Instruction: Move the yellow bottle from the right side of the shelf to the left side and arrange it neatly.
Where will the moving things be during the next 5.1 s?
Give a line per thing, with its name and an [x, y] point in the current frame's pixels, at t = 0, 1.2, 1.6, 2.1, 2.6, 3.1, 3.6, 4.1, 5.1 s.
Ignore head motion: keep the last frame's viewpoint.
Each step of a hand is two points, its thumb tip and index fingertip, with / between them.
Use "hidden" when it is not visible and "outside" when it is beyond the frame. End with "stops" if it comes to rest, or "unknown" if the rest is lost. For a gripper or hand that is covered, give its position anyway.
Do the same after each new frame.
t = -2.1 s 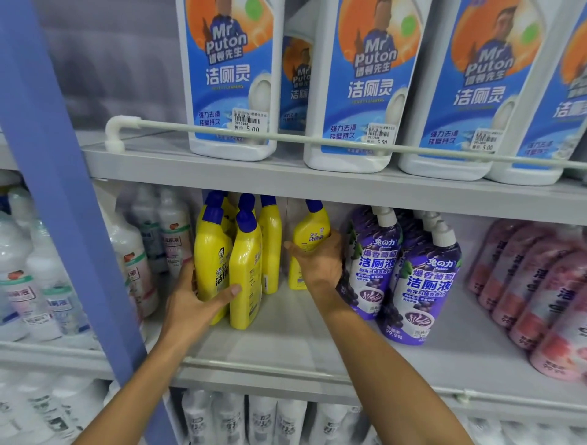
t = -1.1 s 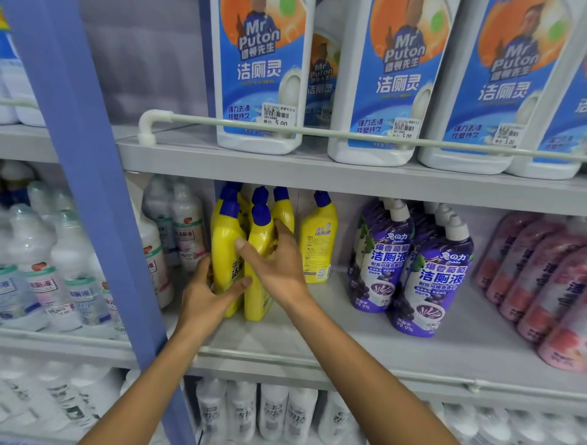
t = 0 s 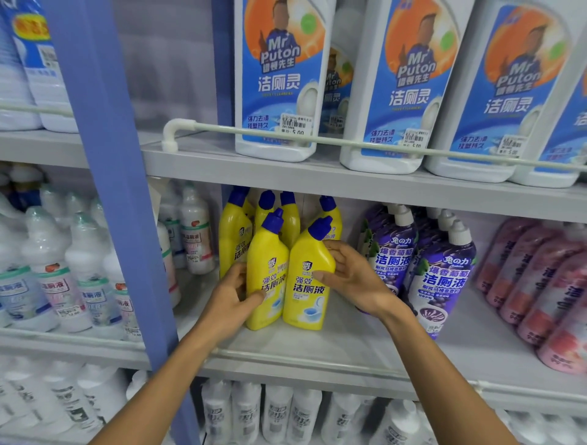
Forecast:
yellow bottle with blue cap: [266, 273] [271, 280] [335, 292] [404, 303] [405, 306] [389, 296] stops
yellow bottle with blue cap: [309, 277] [319, 284] [385, 303] [462, 318] [474, 322] [502, 347] [453, 316] stops
yellow bottle with blue cap: [290, 222] [290, 222] [290, 222] [290, 222] [290, 222] [290, 222] [290, 222] [287, 243] [306, 261]
yellow bottle with blue cap: [264, 213] [264, 213] [264, 213] [264, 213] [264, 213] [264, 213] [264, 213] [265, 243] [266, 262]
left hand: [264, 294]/[259, 265] [279, 300]/[267, 274] [335, 316]/[329, 282] [400, 325]/[395, 295] [395, 330]/[394, 301] [282, 268]/[289, 271] [236, 231]/[244, 234] [273, 228]/[266, 227] [281, 258]/[256, 230]
right hand: [317, 277]/[320, 249] [324, 283]/[333, 260] [396, 303]/[397, 272] [479, 321]/[480, 294] [480, 320]/[482, 299] [483, 347]/[480, 323] [337, 242]/[339, 235] [279, 216]/[288, 215] [302, 236]/[312, 232]

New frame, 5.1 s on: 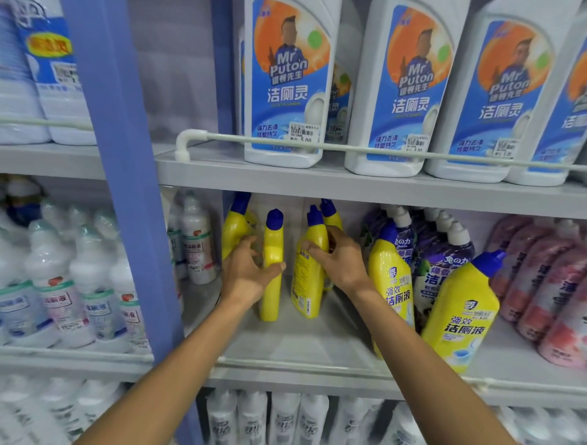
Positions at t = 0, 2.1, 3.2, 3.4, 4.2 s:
yellow bottle with blue cap: [332, 225] [329, 252] [327, 259] stops
yellow bottle with blue cap: [271, 268] [265, 269] [224, 270] [225, 269] [221, 267]
left hand: [285, 264]/[258, 238] [292, 260]/[258, 226] [244, 267]/[218, 246] [238, 270]/[222, 255] [304, 255]/[265, 231]
right hand: [305, 241]/[315, 238] [330, 208]/[337, 211] [322, 222]/[330, 221] stops

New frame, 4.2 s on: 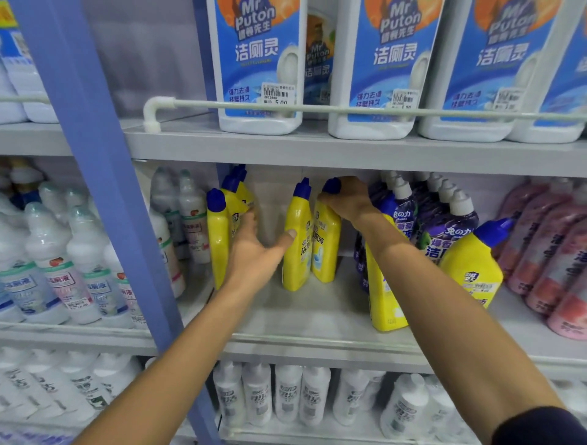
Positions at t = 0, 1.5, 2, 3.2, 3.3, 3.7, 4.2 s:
yellow bottle with blue cap: [385, 280] [385, 280] [385, 280] [385, 280] [385, 280] [385, 280] [400, 272]
yellow bottle with blue cap: [471, 273] [471, 273] [471, 273] [471, 273] [471, 273] [471, 273] [480, 293]
yellow bottle with blue cap: [326, 235] [323, 222] [323, 221] [322, 210] stops
yellow bottle with blue cap: [297, 239] [288, 222] [288, 219] [291, 206] stops
left hand: [296, 230]/[258, 207] [289, 234]/[281, 226] [290, 239]/[280, 230] [242, 234]/[257, 235] [238, 234]/[259, 238] [310, 217]/[311, 219] [394, 270]/[379, 258]
right hand: [320, 196]/[327, 197] [323, 224]/[336, 221] [321, 224]/[336, 220] [355, 231]/[331, 234] [382, 240]/[357, 239] [576, 255]/[543, 247] [465, 288]/[475, 282]

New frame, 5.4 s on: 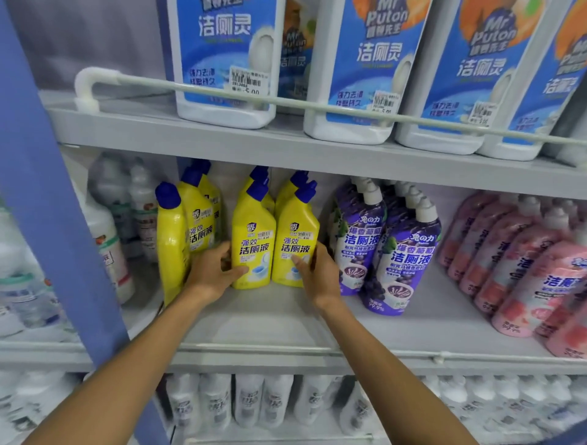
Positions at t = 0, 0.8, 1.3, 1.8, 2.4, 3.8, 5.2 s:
yellow bottle with blue cap: [253, 240] [254, 225] [254, 225] [254, 226] [259, 195] stops
yellow bottle with blue cap: [296, 239] [293, 228] [292, 228] [293, 229] [294, 196] stops
yellow bottle with blue cap: [172, 246] [172, 246] [172, 246] [172, 246] [165, 248] [244, 251] [256, 236]
yellow bottle with blue cap: [197, 220] [197, 220] [197, 220] [197, 220] [197, 220] [288, 253] [296, 240]
left hand: [245, 270]/[244, 252] [250, 257]/[249, 244] [254, 254]/[251, 243] [250, 247]/[239, 239] [173, 247]/[153, 223] [272, 242]/[230, 230] [261, 249]/[239, 244]
right hand: [295, 256]/[306, 248] [293, 250]/[303, 245] [291, 246]/[298, 238] [291, 239]/[296, 238] [296, 219]/[280, 219] [281, 223]/[299, 224] [297, 234]/[313, 215]

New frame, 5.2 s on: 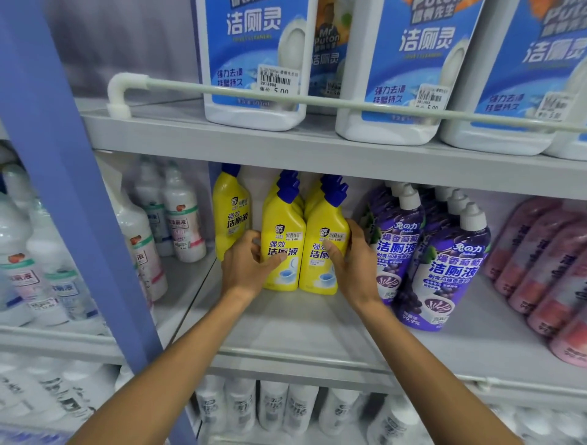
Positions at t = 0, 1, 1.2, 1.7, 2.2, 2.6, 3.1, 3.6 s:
yellow bottle with blue cap: [283, 242] [302, 230] stops
yellow bottle with blue cap: [232, 213] [239, 219] [239, 220] [238, 260] [274, 257] [281, 257] stops
left hand: [288, 253]/[266, 247] [240, 193]/[222, 180] [240, 201]/[221, 186] [240, 246]/[229, 232] [272, 261]/[265, 250] [290, 262]/[274, 252] stops

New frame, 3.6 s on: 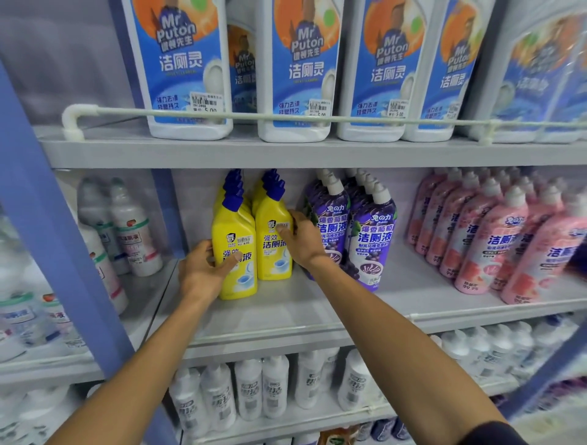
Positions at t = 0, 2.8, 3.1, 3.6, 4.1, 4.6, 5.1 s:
left hand: [242, 253]/[225, 250] [239, 173]/[232, 175] [237, 169]/[230, 172] [231, 208]/[222, 204] [233, 236]/[213, 212] [231, 237]/[214, 212] [231, 244]/[219, 225]
right hand: [276, 225]/[284, 216] [268, 168]/[270, 181] [264, 171]/[266, 182] [280, 197]/[281, 217] [273, 221]/[278, 225] [273, 221]/[277, 223] [283, 216]/[281, 229]

